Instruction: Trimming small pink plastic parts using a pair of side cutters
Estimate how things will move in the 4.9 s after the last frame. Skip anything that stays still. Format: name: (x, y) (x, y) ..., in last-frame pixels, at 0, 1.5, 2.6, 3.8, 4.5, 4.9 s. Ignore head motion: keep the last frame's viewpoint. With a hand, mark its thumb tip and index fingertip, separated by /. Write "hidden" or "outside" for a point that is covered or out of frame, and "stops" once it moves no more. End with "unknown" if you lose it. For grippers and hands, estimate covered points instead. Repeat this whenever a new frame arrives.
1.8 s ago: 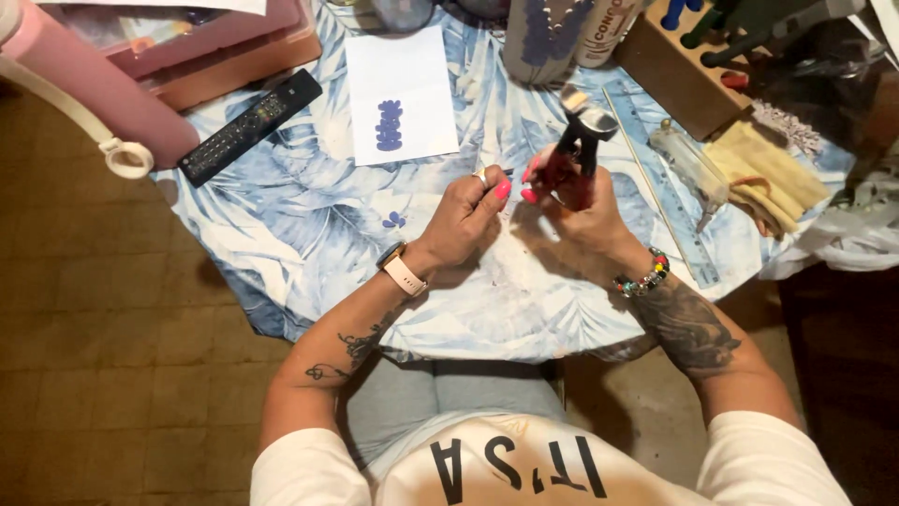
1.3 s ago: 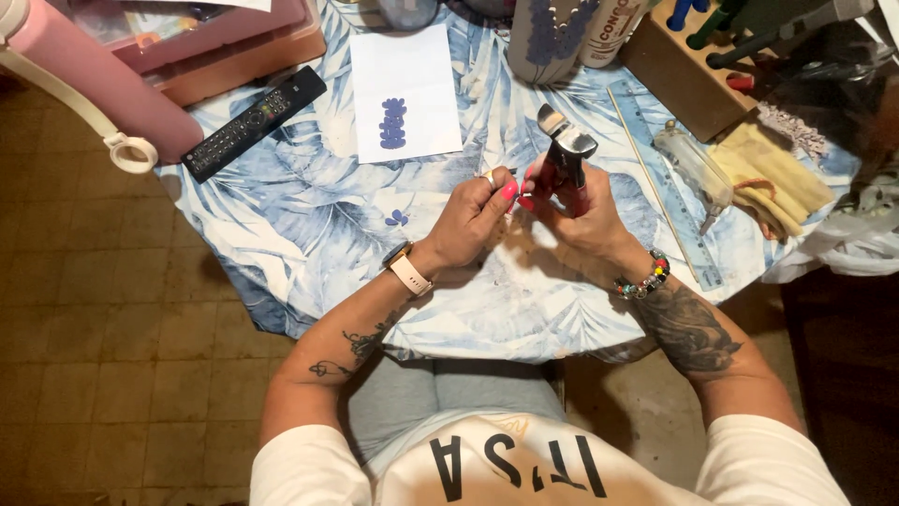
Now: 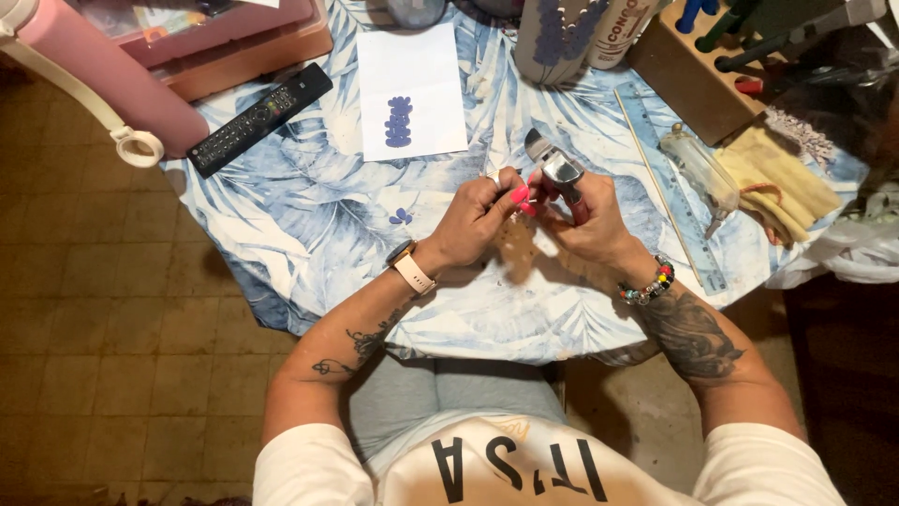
red-handled cutters: (559, 173) (542, 188) stops
small dark purple strip: (524, 190) (496, 169) stops
left hand: (521, 191)/(524, 207) (485, 167)/(480, 176) stops
right hand: (525, 206)/(530, 185) (560, 218)/(545, 187) (566, 215)/(559, 185) (564, 218)/(550, 180) stops

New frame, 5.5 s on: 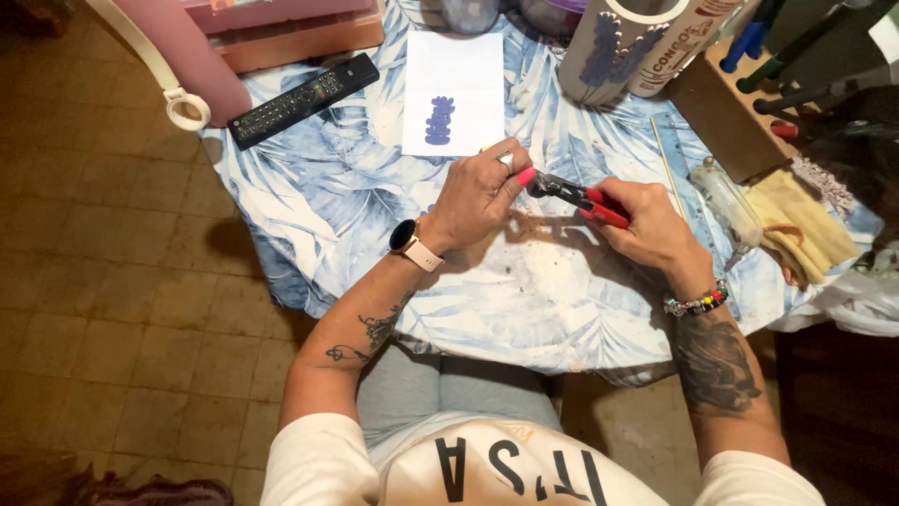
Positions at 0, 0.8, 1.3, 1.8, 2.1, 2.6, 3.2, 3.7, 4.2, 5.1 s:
red-handled cutters: (577, 197) (576, 200) (575, 199) (575, 201) (574, 200) (589, 176) (587, 177) (585, 181) (603, 165) (647, 144)
left hand: (532, 173)/(525, 183) (532, 173)/(523, 182) (531, 174)/(519, 185) (531, 176)/(519, 185) (529, 176)/(520, 185) (407, 198)/(403, 195) (393, 214)/(385, 211) (373, 204)/(376, 205) (411, 199)/(422, 188) (556, 189)/(551, 191)
right hand: (591, 222)/(587, 202) (589, 228)/(579, 191) (589, 229)/(580, 196) (589, 232)/(580, 197) (588, 229)/(579, 195) (601, 211)/(595, 181) (595, 206)/(596, 182) (598, 212)/(593, 183) (600, 192)/(598, 174) (628, 169)/(615, 164)

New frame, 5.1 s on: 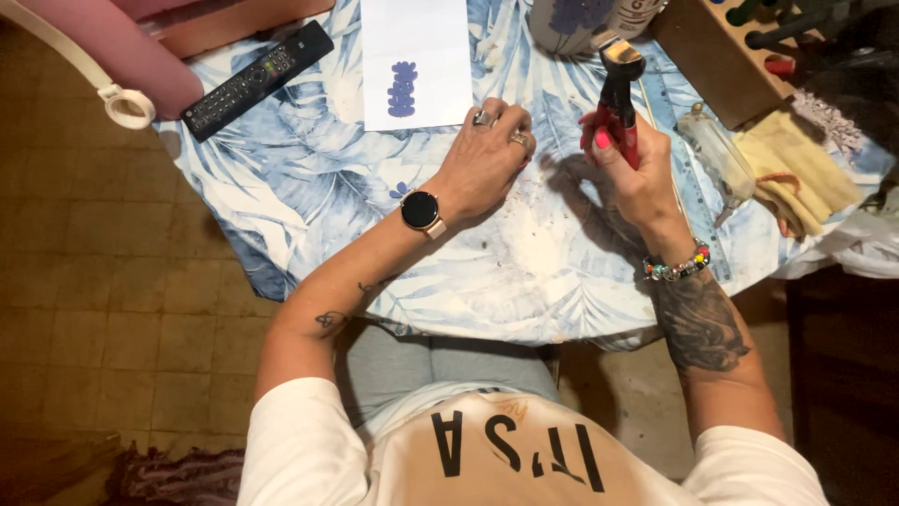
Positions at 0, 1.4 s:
red-handled cutters: (617, 101) (547, 144)
left hand: (527, 156)/(521, 158) (487, 115)/(483, 113)
right hand: (597, 131)/(585, 126) (559, 172)/(556, 138)

